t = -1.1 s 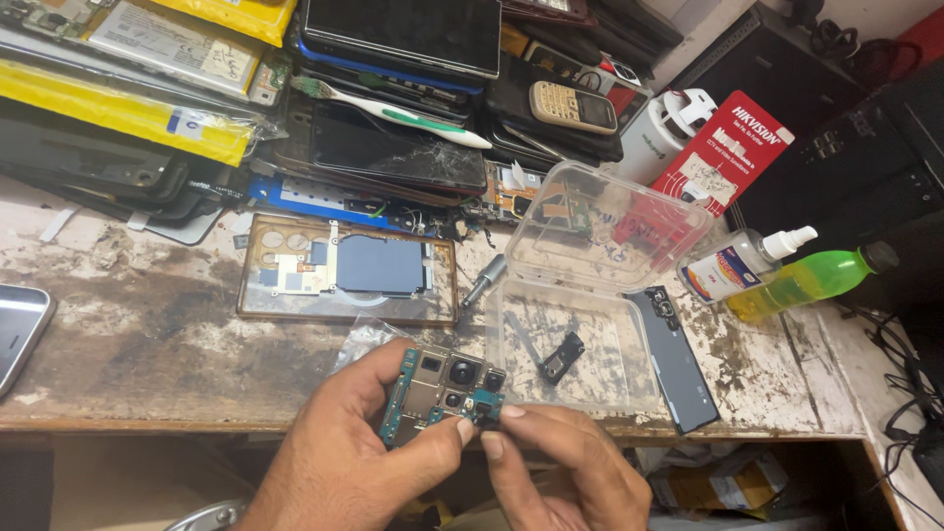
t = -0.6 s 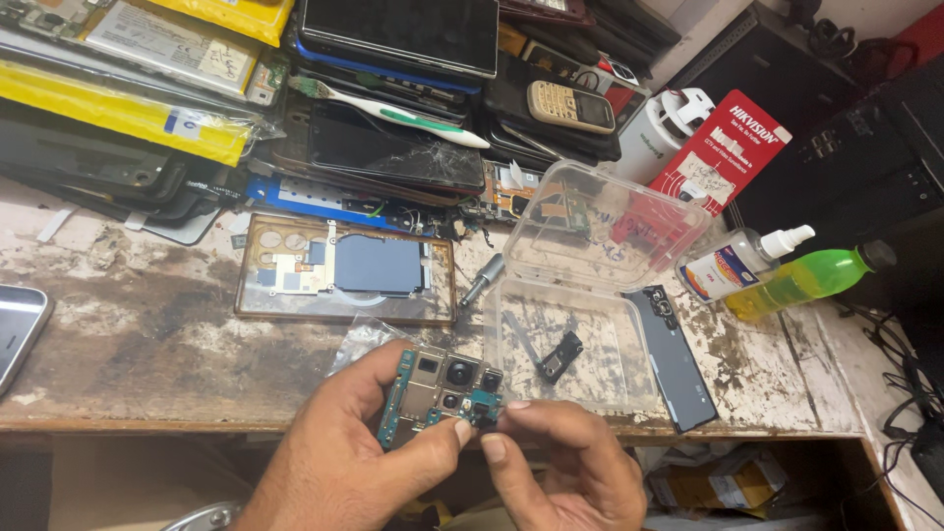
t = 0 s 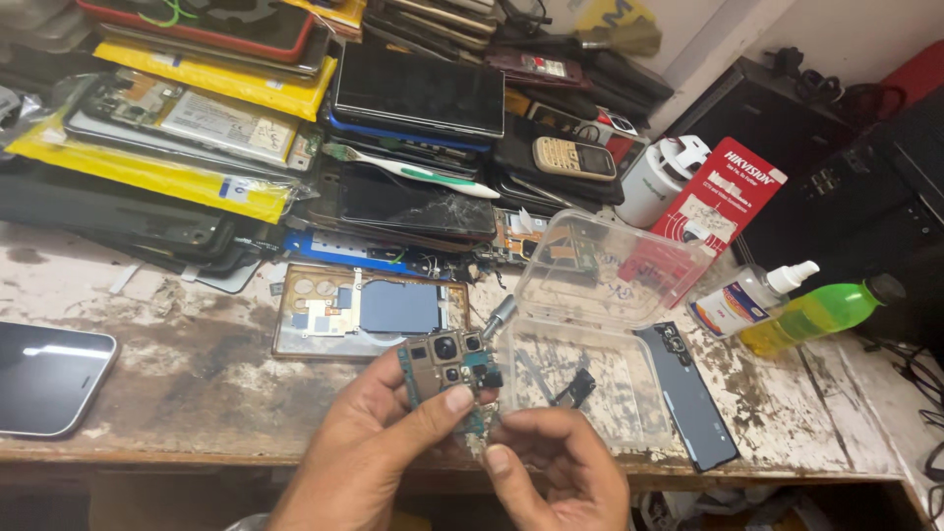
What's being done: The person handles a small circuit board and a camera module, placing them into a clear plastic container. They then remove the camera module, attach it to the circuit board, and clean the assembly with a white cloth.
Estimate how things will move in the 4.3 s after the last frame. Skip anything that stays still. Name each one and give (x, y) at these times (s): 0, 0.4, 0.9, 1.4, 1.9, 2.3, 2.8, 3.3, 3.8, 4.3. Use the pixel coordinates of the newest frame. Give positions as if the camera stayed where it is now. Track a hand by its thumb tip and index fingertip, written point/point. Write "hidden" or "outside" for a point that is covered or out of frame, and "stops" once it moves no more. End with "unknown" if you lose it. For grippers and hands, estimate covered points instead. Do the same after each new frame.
small circuit board with camera modules: (450, 378) (451, 416) (435, 498) (419, 498) (413, 513) (418, 523) (424, 528) (418, 523) (415, 508) (418, 516)
left hand: (459, 401)/(466, 353) (473, 448)/(475, 414) (431, 482)/(468, 446) (425, 500)/(444, 461) (414, 514)/(439, 489) (395, 506)/(410, 484) (406, 511)/(413, 493) (423, 503)/(437, 467) (398, 508)/(439, 458) (403, 511)/(435, 473)
right hand: (495, 452)/(512, 422) (471, 454)/(494, 433) (480, 484)/(496, 465) (470, 488)/(502, 455) (473, 474)/(476, 463) (481, 467)/(480, 458) (470, 459)/(478, 446) (477, 442)/(475, 434) (477, 430)/(468, 429) (470, 439)/(469, 434)

